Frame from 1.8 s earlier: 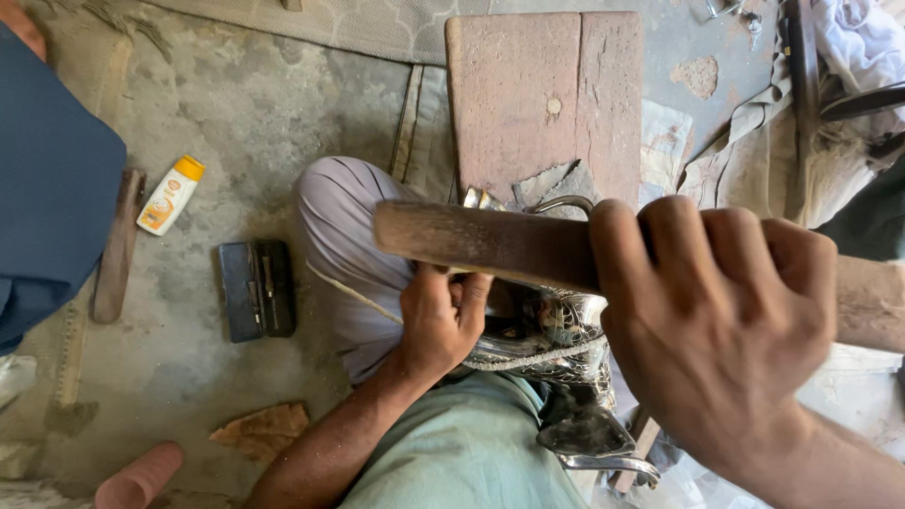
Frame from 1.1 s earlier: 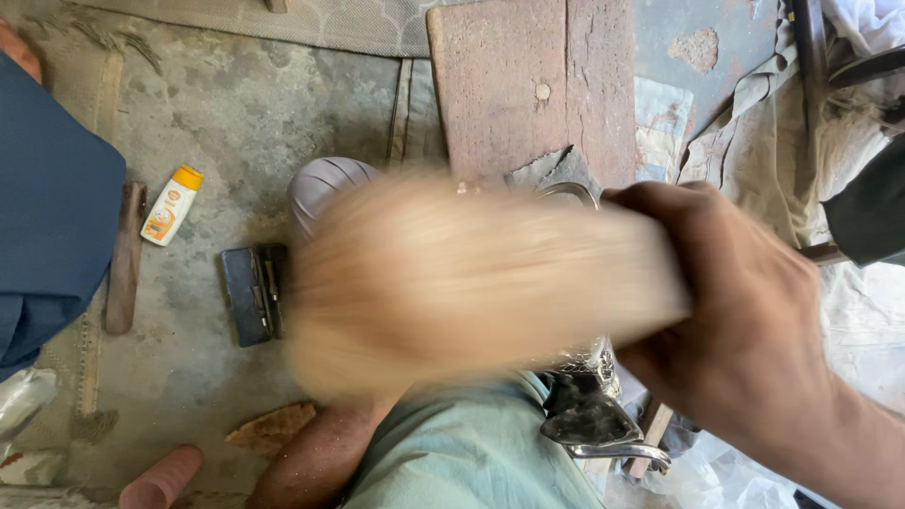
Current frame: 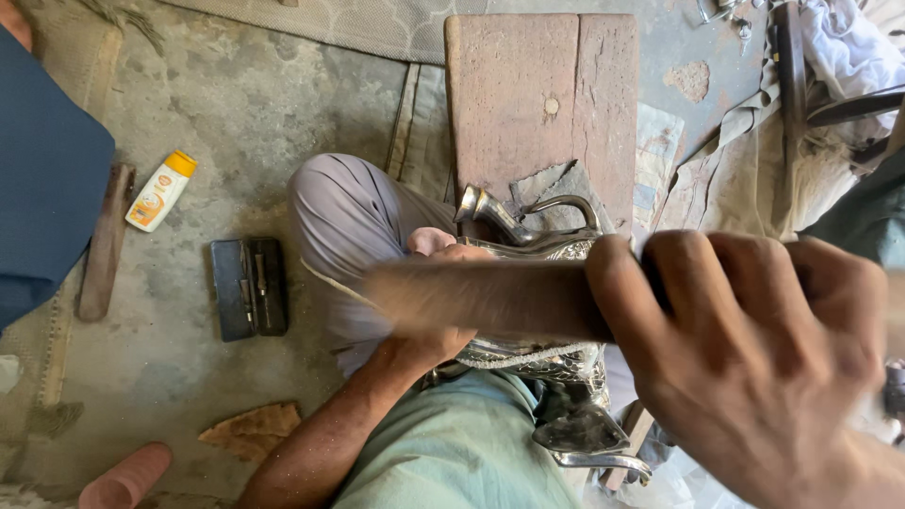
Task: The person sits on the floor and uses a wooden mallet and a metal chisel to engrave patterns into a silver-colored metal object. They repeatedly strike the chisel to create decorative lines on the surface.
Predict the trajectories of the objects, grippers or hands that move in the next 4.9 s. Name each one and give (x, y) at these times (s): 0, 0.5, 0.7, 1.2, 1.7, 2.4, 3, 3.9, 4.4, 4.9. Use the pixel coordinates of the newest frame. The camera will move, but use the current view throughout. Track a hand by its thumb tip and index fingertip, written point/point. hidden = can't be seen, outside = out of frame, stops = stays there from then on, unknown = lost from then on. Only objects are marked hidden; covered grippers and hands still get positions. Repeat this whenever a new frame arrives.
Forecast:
wooden mallet stick: (636, 301) (631, 300) (650, 299) (649, 266) (626, 294) (644, 288) (752, 272) (652, 281) (645, 275) (609, 307)
metal chisel: hidden hidden hidden hidden hidden hidden (382, 223) (561, 253) (562, 260) (562, 273)
left hand: (485, 273)/(486, 265) (484, 274)/(486, 254) (484, 277)/(480, 250) (478, 263)/(465, 247) (470, 278)/(468, 254) (471, 271)/(461, 248) (401, 229)/(378, 208) (551, 284)/(563, 235) (550, 288)/(556, 248) (550, 299)/(563, 260)
right hand: (602, 281)/(620, 260) (628, 276)/(650, 252) (648, 287)/(666, 257) (694, 304)/(680, 202) (657, 282)/(662, 183) (640, 283)/(641, 220) (719, 307)/(762, 309) (625, 335)/(656, 327) (631, 341)/(665, 330) (624, 355)/(657, 342)

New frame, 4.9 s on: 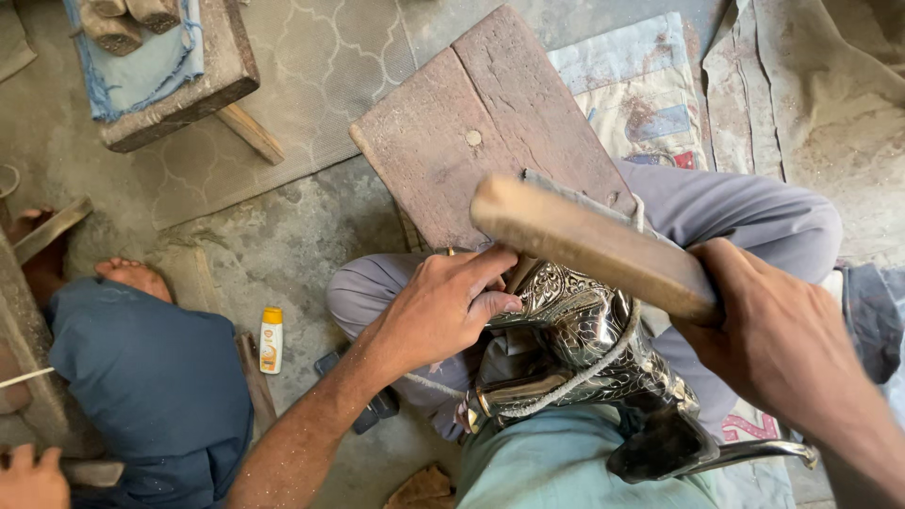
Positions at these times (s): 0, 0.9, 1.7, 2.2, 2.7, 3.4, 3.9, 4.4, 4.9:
wooden mallet stick: (622, 262) (612, 282) (678, 272) (597, 229) (533, 273) (482, 236) (501, 259) (550, 235) (530, 244)
metal chisel: (520, 274) (520, 286) (471, 269) (456, 283) (477, 280) (471, 284) (478, 283) stops
left hand: (520, 305)/(516, 261) (517, 305)/(534, 263) (487, 288)/(477, 250) (487, 285)/(458, 277) (501, 282)/(485, 279) (491, 290)/(478, 284) (500, 279)/(483, 275) (497, 284)/(481, 277) (499, 287)/(486, 280)
right hand: (662, 309)/(703, 273) (661, 339)/(690, 294) (666, 332)/(708, 299) (656, 259)/(654, 195) (492, 249)/(452, 238) (556, 224)/(518, 189) (522, 231)/(495, 205) (543, 209)/(537, 201) (503, 215)/(510, 209)

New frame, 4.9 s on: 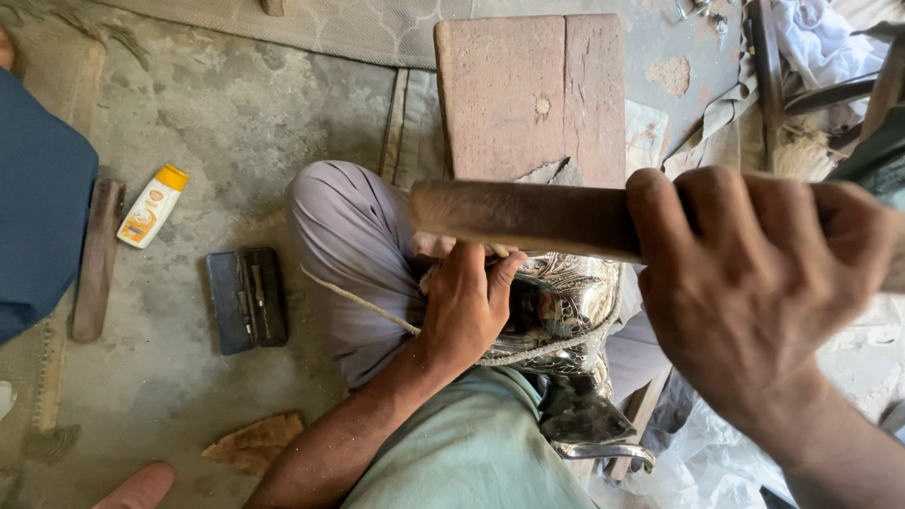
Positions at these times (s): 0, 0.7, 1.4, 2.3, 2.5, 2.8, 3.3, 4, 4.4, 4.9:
wooden mallet stick: (651, 226) (653, 245) (686, 343) (691, 350) (675, 349) (722, 356) (636, 355) (665, 352) (696, 354) (676, 372)
metal chisel: (501, 252) (535, 252) (571, 252) (586, 292) (586, 295) (586, 297) (583, 299) (581, 293) (592, 294) (588, 257)
left hand: (517, 263)/(499, 252) (507, 263)/(495, 251) (561, 289)/(585, 246) (567, 311)/(594, 284) (565, 314)/(591, 286) (567, 311)/(593, 287) (564, 312)/(591, 294) (559, 306)/(592, 283) (575, 308)/(597, 285) (584, 286)/(602, 241)
right hand: (637, 191)/(655, 188) (683, 220)/(687, 200) (644, 371)/(667, 361) (652, 358)/(668, 339) (654, 358)/(673, 338) (657, 367)/(674, 343) (653, 400)/(669, 363) (658, 385)/(684, 360) (654, 369)/(673, 336) (639, 378)/(662, 374)

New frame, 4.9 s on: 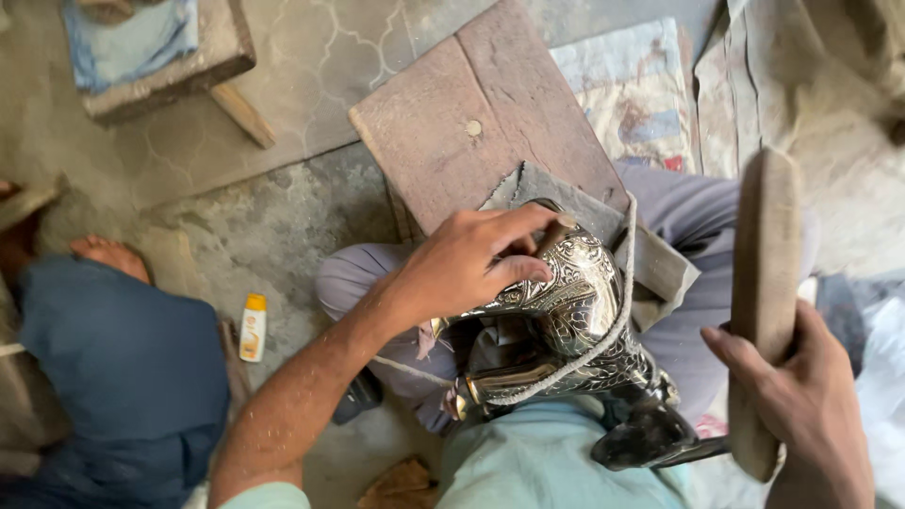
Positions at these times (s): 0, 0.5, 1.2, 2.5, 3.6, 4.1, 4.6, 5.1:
wooden mallet stick: (764, 311) (840, 295) (730, 259) (739, 216) (753, 203) (720, 231) (747, 218) (735, 234)
metal chisel: (546, 243) (578, 251) (589, 264) (599, 251) (588, 226) (585, 225) (572, 226) (575, 230)
left hand: (552, 275)/(557, 219) (546, 269)/(597, 237) (554, 261)/(609, 257) (563, 251)/(610, 235) (557, 252)/(593, 210) (549, 249)/(582, 219) (555, 258)/(569, 215) (557, 266)/(571, 222)
right hand: (712, 333)/(751, 316) (706, 323)/(751, 296) (684, 284)/(725, 260) (689, 277)/(711, 257) (678, 300)/(717, 272) (690, 305)/(731, 273) (678, 301)/(716, 257) (692, 311)/(734, 264)

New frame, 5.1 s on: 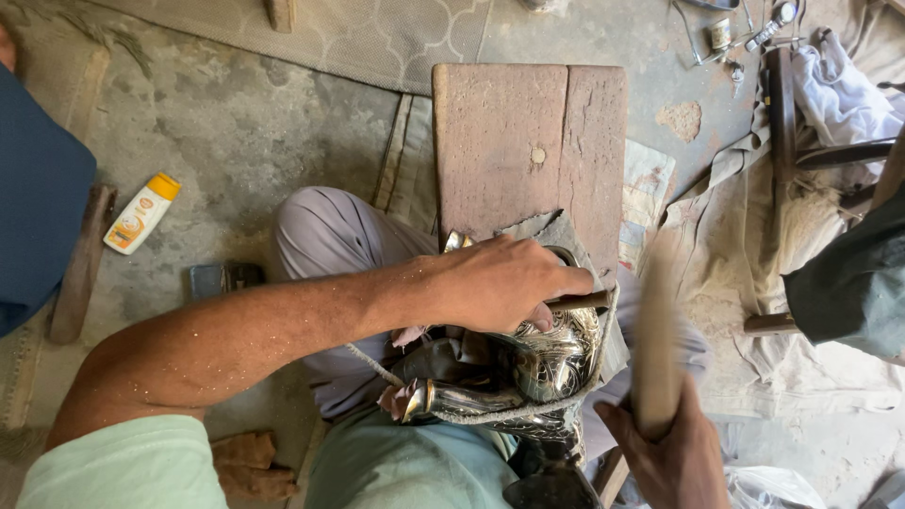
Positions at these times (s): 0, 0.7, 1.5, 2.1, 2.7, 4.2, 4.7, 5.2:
wooden mallet stick: (656, 361) (651, 371) (682, 416) (687, 422) (643, 409) (645, 288) (605, 260) (616, 290)
metal chisel: (574, 303) (575, 313) (571, 321) (570, 325) (568, 332) (455, 291) (460, 272) (450, 285)
left hand: (541, 324)/(574, 294) (537, 314)/(586, 300) (539, 325)/(586, 309) (539, 317)/(580, 313) (536, 339)/(585, 324) (482, 301)/(457, 295) (488, 290)/(463, 281) (480, 283)/(462, 277)
right hand: (603, 405)/(641, 381) (598, 418)/(642, 398) (595, 451)/(648, 419) (620, 456)/(665, 430) (621, 440)/(670, 420) (627, 276)/(610, 241) (641, 280)/(634, 250) (575, 254)/(582, 238)

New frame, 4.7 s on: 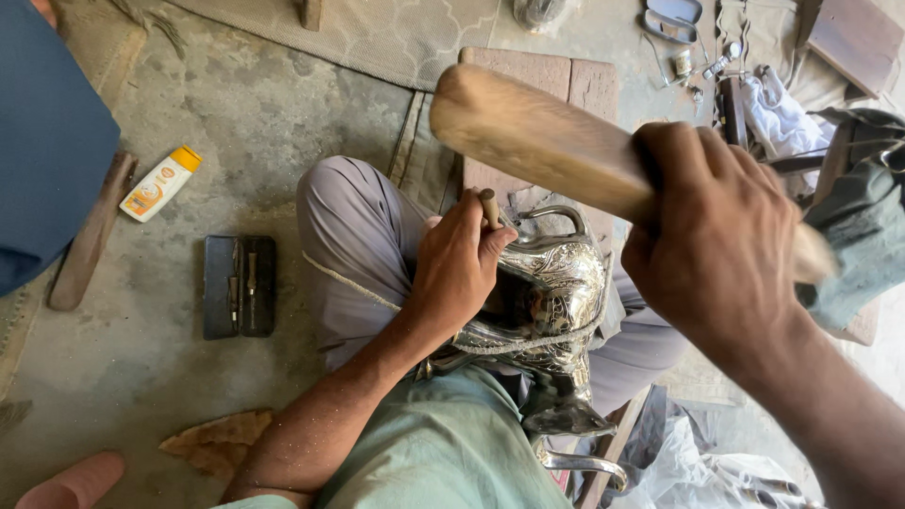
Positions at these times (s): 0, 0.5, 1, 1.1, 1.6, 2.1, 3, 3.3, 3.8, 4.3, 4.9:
wooden mallet stick: (629, 177) (645, 191) (593, 192) (606, 191) (625, 186) (599, 224) (582, 255) (618, 220) (606, 268) (629, 239) (615, 252)
metal chisel: (491, 212) (479, 229) hidden hidden hidden hidden (474, 231) (476, 235) (479, 242) (461, 245) (481, 242)
left hand: (517, 228)/(494, 220) (507, 225)/(489, 222) (482, 232)/(482, 212) (483, 227)/(476, 216) (493, 215)/(481, 198) (494, 224)/(486, 212) (501, 224)/(489, 212) (494, 233)/(499, 216) (513, 239)/(497, 224) (502, 250)/(501, 229) (509, 250)/(510, 233)
right hand: (660, 190)/(654, 163) (609, 166)/(616, 150) (600, 167)/(609, 148) (601, 177)/(599, 151) (628, 193)/(626, 158) (608, 211)/(639, 201) (606, 248)/(599, 202) (616, 221)/(608, 183) (620, 248)/(613, 207) (619, 239)/(626, 204) (624, 239)/(631, 212)

